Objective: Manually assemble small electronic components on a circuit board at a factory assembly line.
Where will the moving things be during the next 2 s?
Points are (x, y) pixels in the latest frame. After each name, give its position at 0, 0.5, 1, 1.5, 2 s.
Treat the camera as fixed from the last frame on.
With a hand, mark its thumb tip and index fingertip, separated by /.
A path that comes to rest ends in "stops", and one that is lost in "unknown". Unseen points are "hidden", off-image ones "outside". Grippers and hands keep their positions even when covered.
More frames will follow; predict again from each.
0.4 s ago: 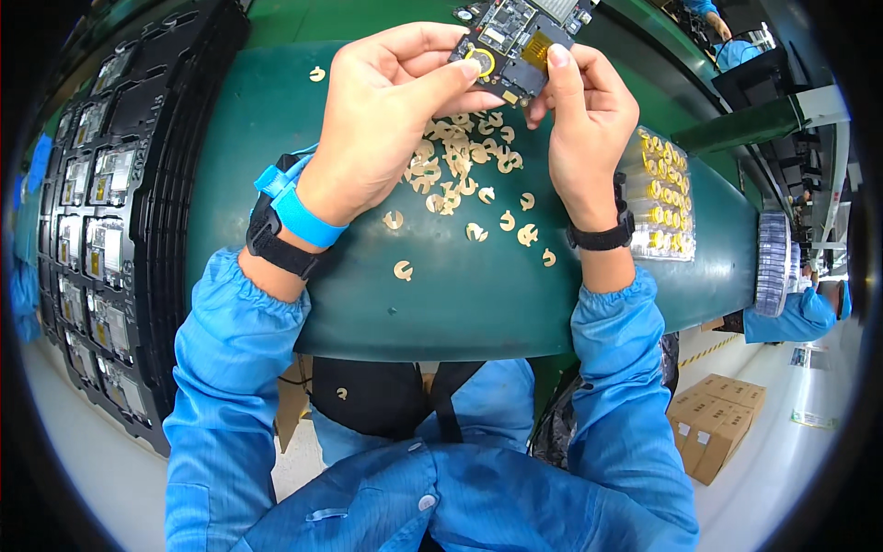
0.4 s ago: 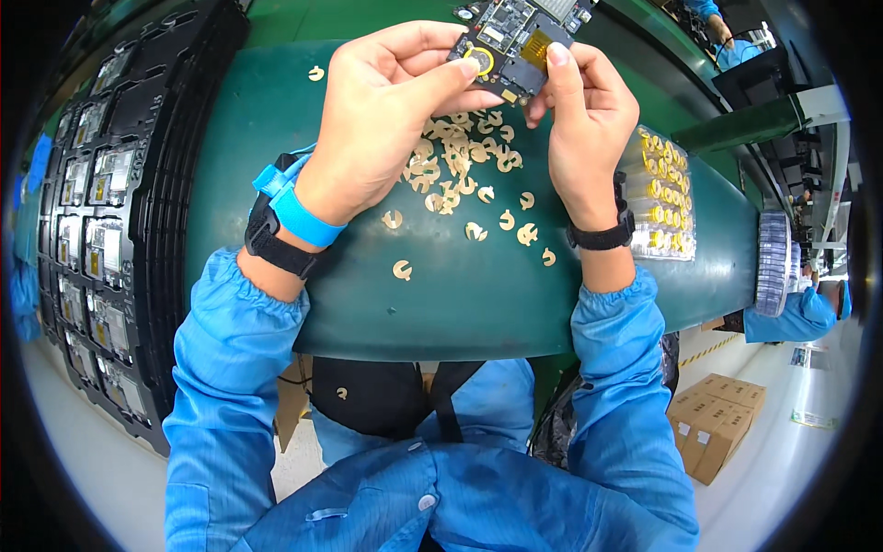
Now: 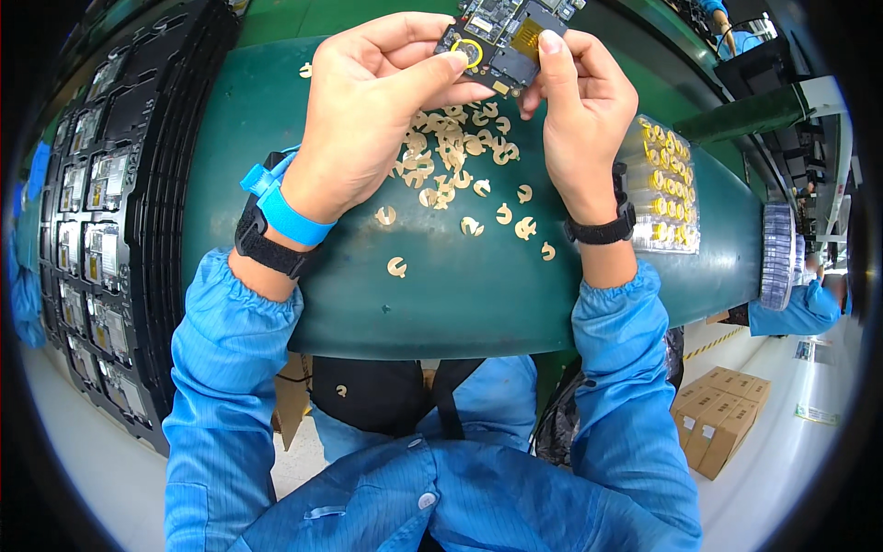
dark circuit board with yellow-ringed coin cell: (510, 32) (510, 33) (511, 24) (591, 19) (575, 33)
left hand: (457, 55)/(471, 28) (458, 55)/(470, 30) (459, 44)/(471, 31) (442, 53)/(450, 37) (452, 59)/(464, 52)
right hand: (547, 38)/(530, 48) (542, 40)/(533, 51) (536, 45)/(528, 57) (610, 25)/(599, 40) (536, 17)/(568, 27)

